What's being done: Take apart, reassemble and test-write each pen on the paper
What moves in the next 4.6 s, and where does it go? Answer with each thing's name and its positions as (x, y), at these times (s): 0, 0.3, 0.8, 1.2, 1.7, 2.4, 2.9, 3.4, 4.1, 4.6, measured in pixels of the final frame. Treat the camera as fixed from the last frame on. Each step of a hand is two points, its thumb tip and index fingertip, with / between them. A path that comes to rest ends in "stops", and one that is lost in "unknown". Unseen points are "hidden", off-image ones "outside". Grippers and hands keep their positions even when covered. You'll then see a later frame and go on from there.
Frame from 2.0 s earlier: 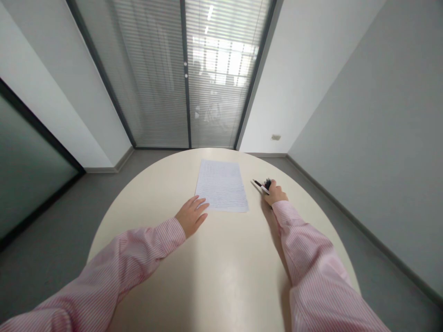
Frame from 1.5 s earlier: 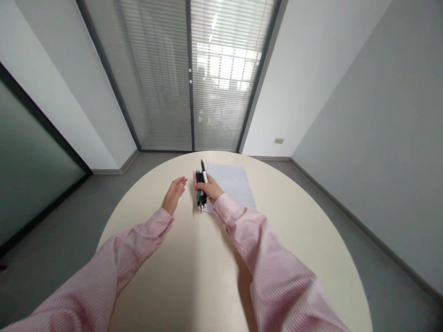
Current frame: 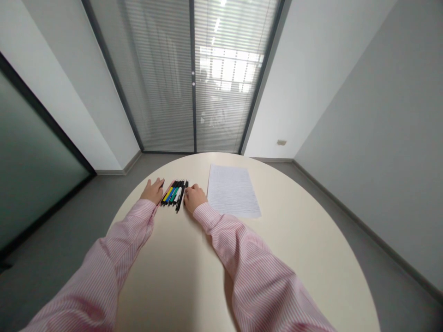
left hand: (163, 188)/(164, 180) (171, 186)/(173, 178) (173, 188)/(176, 183) (175, 188)/(175, 180) (225, 242)/(231, 226) (219, 237)/(227, 217) (219, 238)/(225, 221) (219, 238)/(225, 221) (218, 225)/(222, 218) (196, 200)/(191, 195)
right hand: (186, 195)/(184, 193) (185, 198)/(184, 195) (178, 209)/(180, 202) (191, 211)/(187, 204) (233, 246)/(226, 229) (228, 239)/(221, 224) (228, 240)/(222, 225) stops

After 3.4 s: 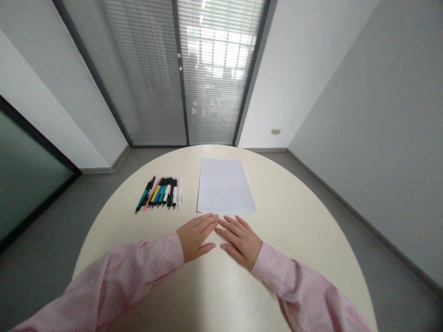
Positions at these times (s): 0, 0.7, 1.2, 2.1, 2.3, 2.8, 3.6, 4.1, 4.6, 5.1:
white pen: (180, 194) (180, 194) (180, 194) (183, 179) (179, 192) (222, 212) (226, 214) (231, 216) stops
left hand: (213, 243)/(219, 224) (211, 231)/(215, 221) (186, 201)/(180, 196) (177, 188)/(179, 181) (195, 199)/(191, 195) (209, 212)/(205, 207) (209, 218)/(206, 214) (209, 219)/(207, 215) (204, 218)/(208, 225) (207, 220)/(208, 217)
right hand: (224, 246)/(215, 229) (224, 246)/(216, 230) (225, 248)/(218, 231) (227, 245)/(219, 230) (229, 242)/(222, 223) (241, 219)/(238, 219) (247, 215)/(243, 212) (242, 215)/(235, 215) stops

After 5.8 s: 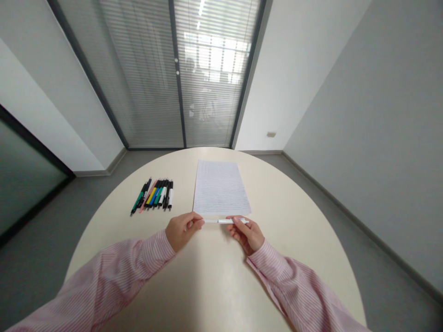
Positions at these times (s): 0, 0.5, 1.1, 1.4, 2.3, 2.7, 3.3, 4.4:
left hand: (201, 221)/(202, 225) (201, 221)/(202, 224) (201, 220)/(203, 218) (201, 222)/(203, 219) (202, 223)/(201, 211) (200, 220)/(199, 222) (202, 223)/(202, 220) (202, 223)/(201, 218)
right hand: (233, 218)/(228, 219) (234, 218)/(229, 218) (235, 216)/(229, 216) (232, 218)/(231, 217) (230, 221)/(231, 222) (227, 222)/(228, 221) (225, 222)/(229, 220) (227, 218)/(230, 215)

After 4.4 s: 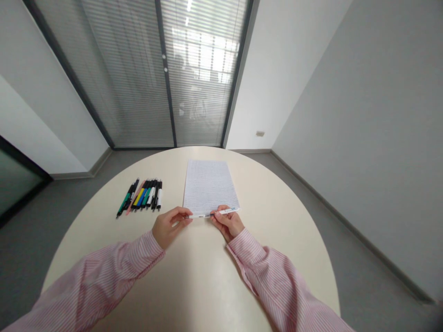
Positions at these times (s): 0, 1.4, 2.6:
left hand: (191, 220)/(190, 216) (190, 215)/(192, 210) (196, 221)/(204, 210)

